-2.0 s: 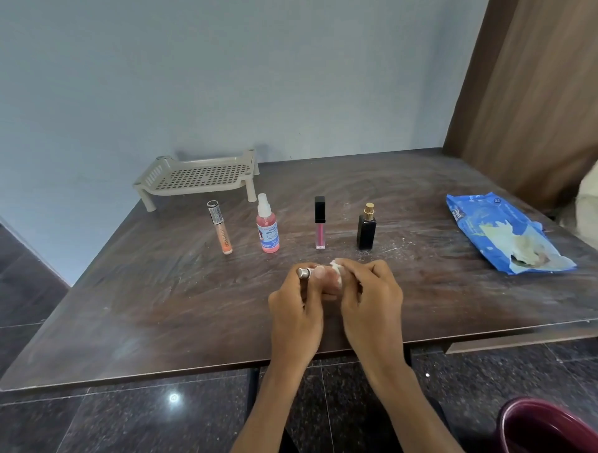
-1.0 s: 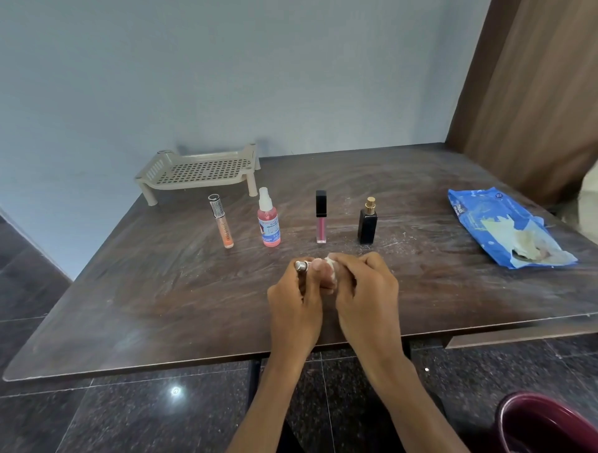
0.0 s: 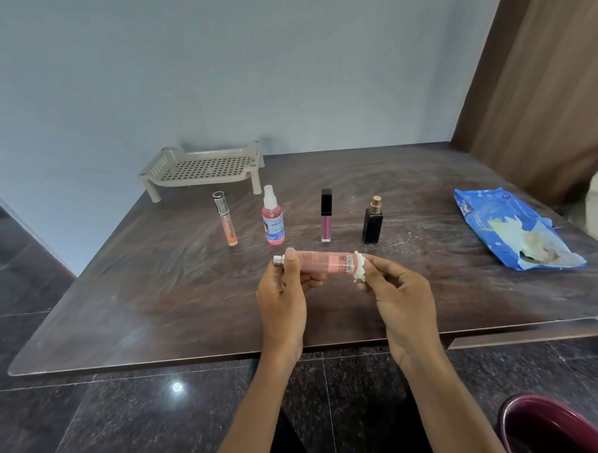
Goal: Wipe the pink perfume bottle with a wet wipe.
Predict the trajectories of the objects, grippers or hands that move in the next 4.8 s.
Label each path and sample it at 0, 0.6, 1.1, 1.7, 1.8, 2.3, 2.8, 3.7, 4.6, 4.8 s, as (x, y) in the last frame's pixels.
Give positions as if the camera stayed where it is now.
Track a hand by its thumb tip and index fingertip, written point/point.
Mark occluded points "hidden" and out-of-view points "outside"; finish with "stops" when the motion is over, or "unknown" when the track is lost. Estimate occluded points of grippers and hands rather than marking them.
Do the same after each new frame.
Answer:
pink perfume bottle: (320, 262) (316, 265) (335, 259) (330, 258) stops
white wet wipe: (360, 267) (364, 282) (376, 285) (340, 250) (340, 245) (341, 251) (336, 251) (334, 239) (336, 241) (336, 247)
left hand: (288, 251)/(310, 260) (294, 254)/(309, 264) (353, 247)/(336, 247) (344, 255)/(336, 259) (344, 253)/(334, 263) (337, 264)/(335, 251) (339, 257)/(339, 243) (338, 260)/(339, 246) (342, 259)/(326, 225) (337, 254)/(330, 238)
right hand: (364, 263)/(360, 253) (369, 280)/(363, 270) (383, 281)/(377, 272) (346, 241)/(336, 232) (344, 235)/(335, 228) (347, 241)/(334, 241) (342, 242)/(335, 231) (339, 234)/(332, 231) (343, 239)/(337, 230) (344, 247)/(340, 234)

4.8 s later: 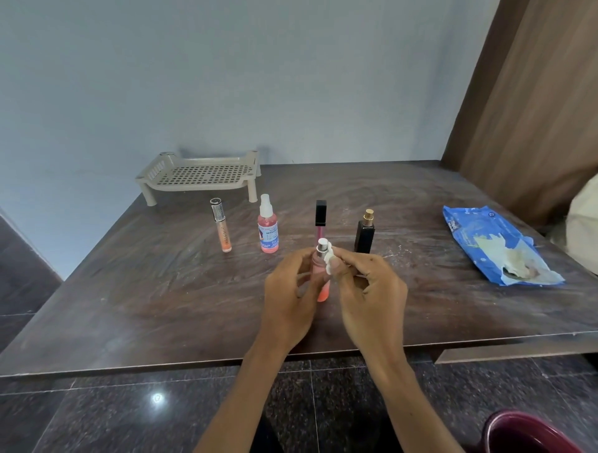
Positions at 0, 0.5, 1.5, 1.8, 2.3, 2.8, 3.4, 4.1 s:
white wet wipe: (329, 257) (328, 251) (332, 261) (329, 242) (331, 244) (330, 242) (329, 264) (330, 259)
left hand: (330, 264)/(323, 248) (321, 269)/(328, 246) (330, 267)/(333, 254) (330, 270)/(333, 260) (331, 268)/(333, 258) (335, 268)/(333, 261) (337, 264)/(324, 252) (325, 267)/(325, 249)

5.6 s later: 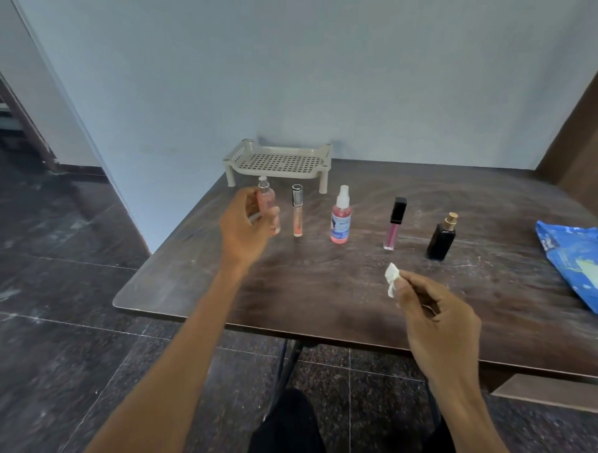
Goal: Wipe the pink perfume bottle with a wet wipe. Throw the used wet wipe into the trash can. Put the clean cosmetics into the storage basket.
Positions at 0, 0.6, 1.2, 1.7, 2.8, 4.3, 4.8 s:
pink perfume bottle: (268, 205) (253, 207) stops
white wet wipe: (392, 277) (383, 277) (472, 318) outside outside hidden hidden
black perfume bottle with gold top: (442, 238) (442, 238) (442, 238) (442, 238) (442, 238) (442, 238) (416, 149)
left hand: (274, 208)/(265, 196) (258, 209)/(248, 198) (453, 318)/(457, 298) outside outside (400, 205)/(402, 197) (360, 128)/(368, 122)
right hand: (400, 283)/(397, 271) (389, 281)/(387, 273) (482, 329)/(472, 315) outside outside (437, 246)/(443, 226) (410, 150)/(414, 142)

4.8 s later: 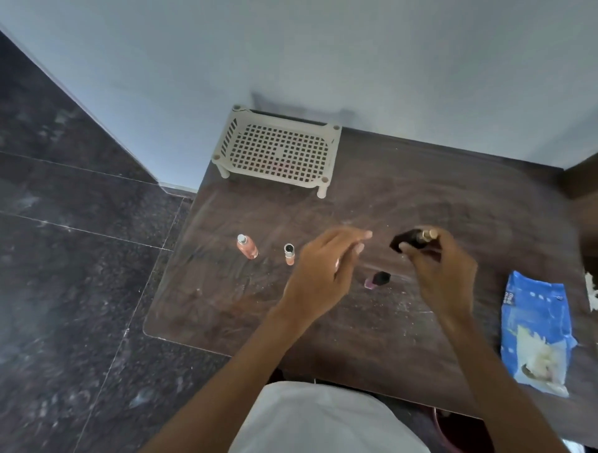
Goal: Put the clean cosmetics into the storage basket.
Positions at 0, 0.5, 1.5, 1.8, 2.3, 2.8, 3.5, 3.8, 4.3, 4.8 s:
black perfume bottle with gold top: (411, 240) (315, 148) (314, 148) (313, 149) (310, 153) stops
pink lip gloss with black cap: (377, 280) (377, 280) (377, 280) (377, 280) (377, 280) (382, 272) (298, 127) (290, 134) (295, 138) (296, 144)
left hand: (353, 241)/(363, 231) (284, 153)/(307, 139) (286, 165)/(308, 156) (287, 162)/(302, 153) (369, 237)/(381, 226) (355, 282)/(371, 253) (296, 135)/(294, 129) (293, 141)/(290, 135) (296, 148)/(295, 141) (296, 155)/(294, 138)
right hand: (404, 246)/(412, 234) (310, 155)/(316, 145) (313, 156)/(316, 141) (311, 160)/(321, 135) (409, 277)/(393, 251) (375, 276)/(374, 271) (296, 134)/(298, 118) (291, 136)/(293, 127) (294, 138)/(297, 130) (297, 143)/(300, 117)

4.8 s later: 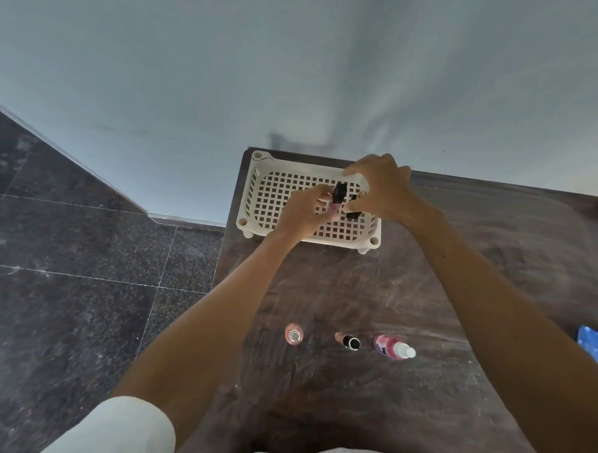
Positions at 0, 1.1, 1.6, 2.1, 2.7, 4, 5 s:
pink spray bottle with blue label: (393, 347) (376, 255) (310, 190) (309, 191) (300, 198) stops
peach lip gloss with silver cap: (348, 341) (348, 341) (348, 341) (348, 341) (348, 341) (296, 197) (287, 183)
left hand: (338, 215)/(331, 191) (355, 277)/(352, 243) (309, 203)/(306, 184) (312, 206)/(308, 188) (304, 215)/(293, 182) (295, 217)/(290, 192) (288, 196)/(288, 188)
right hand: (344, 205)/(343, 173) (362, 272)/(370, 237) (315, 193)/(308, 180) (317, 186)/(309, 170) (321, 194)/(321, 164) (289, 206)/(299, 197) (281, 183)/(280, 168)

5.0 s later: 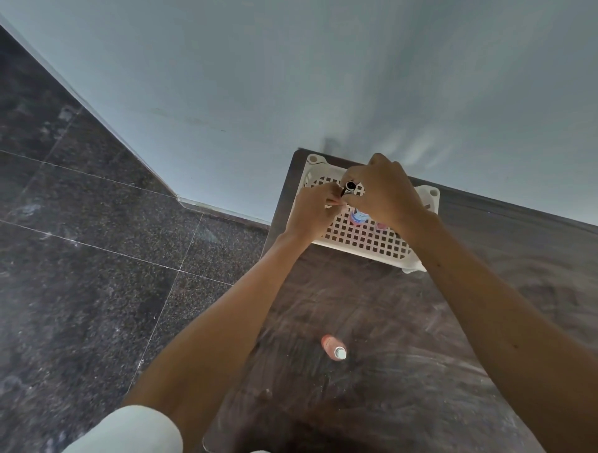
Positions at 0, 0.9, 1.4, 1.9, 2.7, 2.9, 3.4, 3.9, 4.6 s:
pink perfume bottle: (334, 347) (334, 347) (334, 347) (337, 249) (322, 192) (323, 191) (323, 195) (323, 195) (354, 215)
black perfume bottle with gold top: (412, 228) (412, 228) (412, 228) (412, 228) (412, 228) (412, 228) (412, 228) (412, 228) (450, 253)
pink lip gloss with black cap: (382, 224) (382, 224) (382, 224) (382, 224) (382, 224) (382, 224) (382, 224) (382, 224) (435, 245)
pink spray bottle with blue label: (360, 214) (360, 214) (360, 214) (360, 214) (360, 214) (360, 214) (360, 214) (360, 214) (415, 239)
peach lip gloss with silver cap: (345, 193) (346, 208) (346, 208) (346, 208) (346, 208) (346, 208) (346, 208) (346, 208) (394, 231)
beige plastic storage basket: (364, 219) (364, 219) (364, 219) (364, 219) (364, 219) (364, 219) (364, 219) (366, 217) (398, 241)
left hand: (341, 206)/(342, 197) (311, 248)/(313, 225) (337, 357)/(334, 324) (334, 257)/(332, 239) (323, 204)/(319, 195) (322, 204)/(318, 192) (301, 197)/(311, 180) (296, 194)/(307, 193) (323, 218)/(333, 207)
right hand: (342, 195)/(342, 178) (386, 227)/(389, 217) (335, 369)/(335, 338) (334, 261)/(332, 244) (322, 192)/(325, 180) (322, 191)/(327, 178) (340, 192)/(347, 146) (438, 227)/(430, 222) (474, 251)/(471, 244)

